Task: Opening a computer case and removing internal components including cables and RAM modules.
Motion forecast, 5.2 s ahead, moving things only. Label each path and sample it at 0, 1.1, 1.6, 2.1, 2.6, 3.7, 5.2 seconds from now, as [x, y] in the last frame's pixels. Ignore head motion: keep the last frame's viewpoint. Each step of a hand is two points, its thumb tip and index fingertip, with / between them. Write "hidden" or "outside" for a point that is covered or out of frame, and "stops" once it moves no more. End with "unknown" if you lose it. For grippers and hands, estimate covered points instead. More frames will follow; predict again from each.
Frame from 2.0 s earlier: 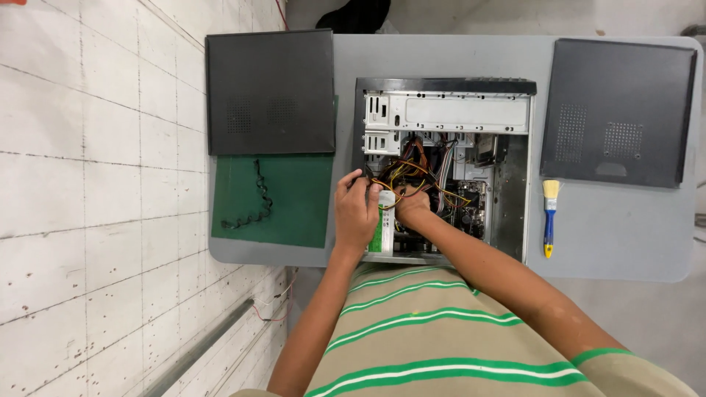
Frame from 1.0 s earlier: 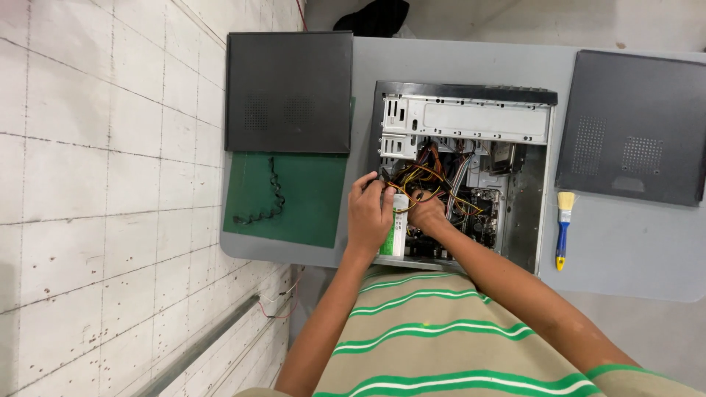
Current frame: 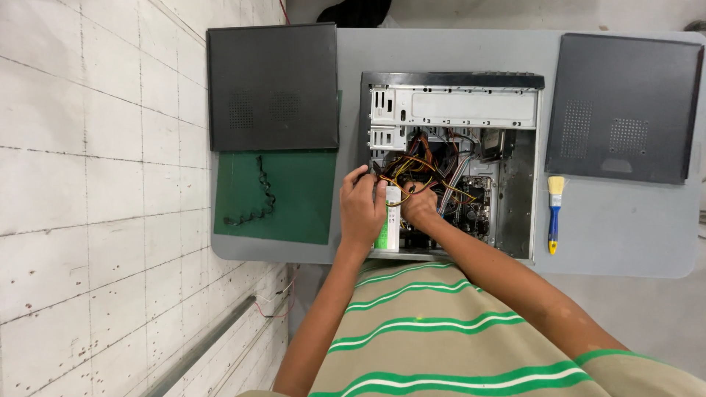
right hand: [407, 199]/[409, 199] [424, 200]/[430, 185] [401, 229]/[406, 218] [399, 230]/[409, 219] [399, 225]/[410, 219] [407, 229]/[413, 220] [409, 231]/[407, 234]

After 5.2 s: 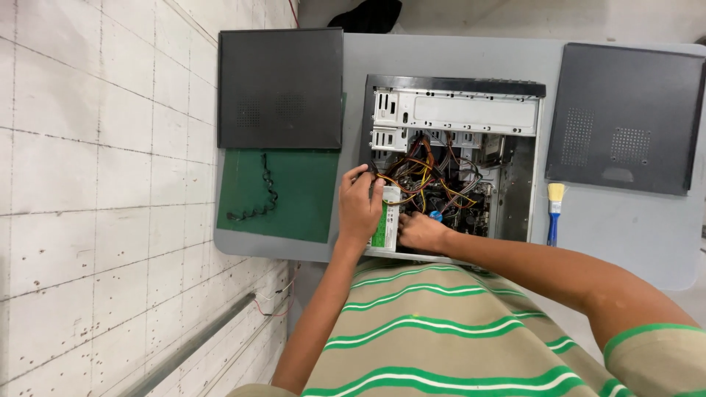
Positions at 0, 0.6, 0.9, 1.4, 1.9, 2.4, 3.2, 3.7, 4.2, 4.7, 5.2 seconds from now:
bundle of multicolored power cables: [417, 172] [417, 172] [417, 172] [418, 173] [419, 173] [415, 172] [418, 177] [417, 169] [415, 168] [434, 159] [406, 151]
left hand: [380, 180]/[380, 184] [380, 181]/[378, 183] [380, 181]/[377, 183] [380, 181]/[377, 183] [380, 182]/[378, 184] [380, 181]/[378, 182] [379, 179]/[380, 182] [366, 160]/[374, 163] [350, 123]/[362, 126] [432, 214]/[418, 185] [368, 121]/[381, 138]
right hand: [407, 232]/[406, 235] [410, 235]/[412, 239] [410, 233]/[415, 240] [410, 226]/[409, 228] [410, 225]/[412, 229] [415, 229]/[416, 230] [433, 220]/[422, 219] [503, 192]/[485, 196] [472, 217]/[477, 205] [483, 144]/[468, 157] [490, 188]/[484, 191]

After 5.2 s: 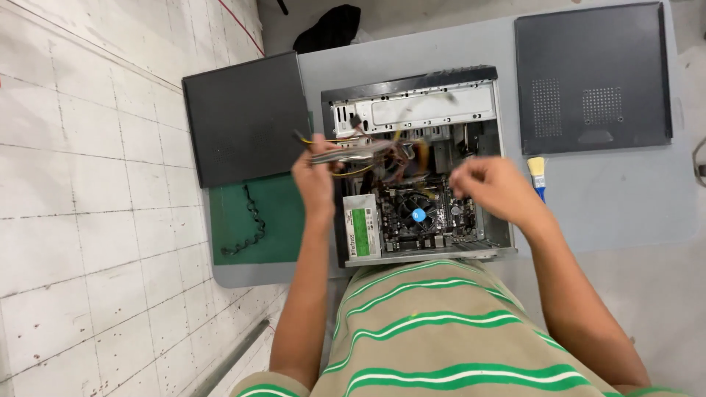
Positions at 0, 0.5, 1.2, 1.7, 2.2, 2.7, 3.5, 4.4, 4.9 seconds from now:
bundle of multicolored power cables: [373, 157] [353, 157] [388, 181] stops
left hand: [322, 139]/[340, 152] [265, 145]/[289, 149] [358, 210]/[359, 200] [413, 220]/[396, 208] [418, 221]/[385, 205] [423, 219]/[387, 206] [426, 213]/[398, 212] [421, 217]/[383, 201] [422, 218]/[381, 199]
right hand: [454, 180]/[450, 184] [454, 223]/[457, 212] [447, 191]/[445, 188] [442, 188]/[441, 186] [445, 186]/[445, 188] [445, 187]/[446, 187] [447, 190]/[445, 188] [438, 192]/[429, 190] [440, 193]/[432, 189]

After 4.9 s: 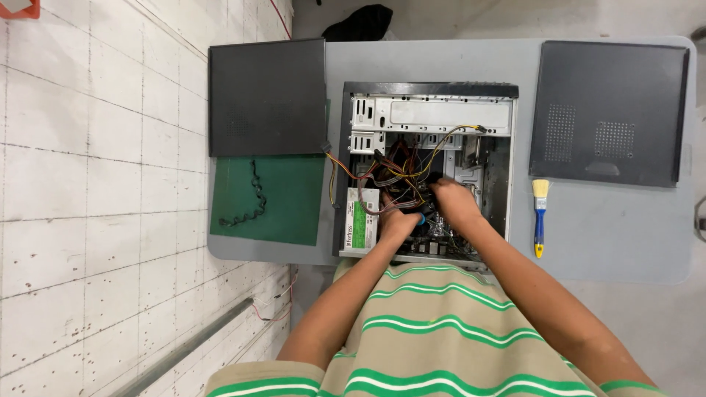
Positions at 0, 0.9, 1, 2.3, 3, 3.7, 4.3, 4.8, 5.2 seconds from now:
bundle of multicolored power cables: [394, 176] [394, 176] [394, 176] [396, 161] [395, 167] [395, 166] [388, 169] stops
black and gold RAM stick: hidden hidden hidden hidden hidden [433, 199] [397, 203] [243, 132] [239, 125]
left hand: [420, 217]/[383, 193] [421, 215]/[385, 190] [419, 217]/[383, 191] [396, 182]/[395, 182] [400, 181]/[400, 179] [398, 200]/[399, 198] [366, 221]/[369, 218] [240, 135]/[242, 149] [231, 125]/[236, 132]
right hand: [441, 198]/[434, 193] [442, 205]/[440, 202] [441, 203]/[439, 200] [434, 198]/[435, 190] [444, 203]/[447, 203] [451, 203]/[450, 197] [420, 203]/[433, 162] [450, 225]/[453, 224] [454, 227]/[457, 230]

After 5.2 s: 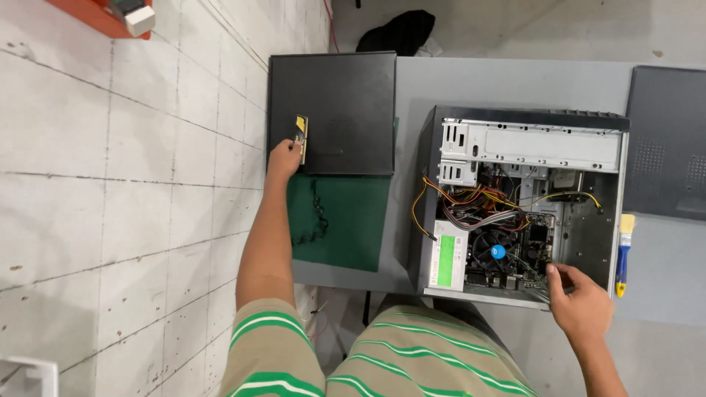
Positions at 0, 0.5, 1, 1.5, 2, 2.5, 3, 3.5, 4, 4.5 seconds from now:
left hand: [298, 142]/[300, 148] [298, 154]/[290, 149] [307, 147]/[292, 138] [468, 242]/[474, 232] [473, 243]/[473, 239] stops
right hand: [553, 268]/[550, 270] [556, 268]/[553, 272] [551, 267]/[551, 267] [533, 267]/[542, 258] [541, 250]/[536, 250] [522, 272]/[532, 273] [505, 271]/[517, 272] [506, 269]/[514, 271] [508, 269]/[517, 271] [506, 269]/[512, 267]

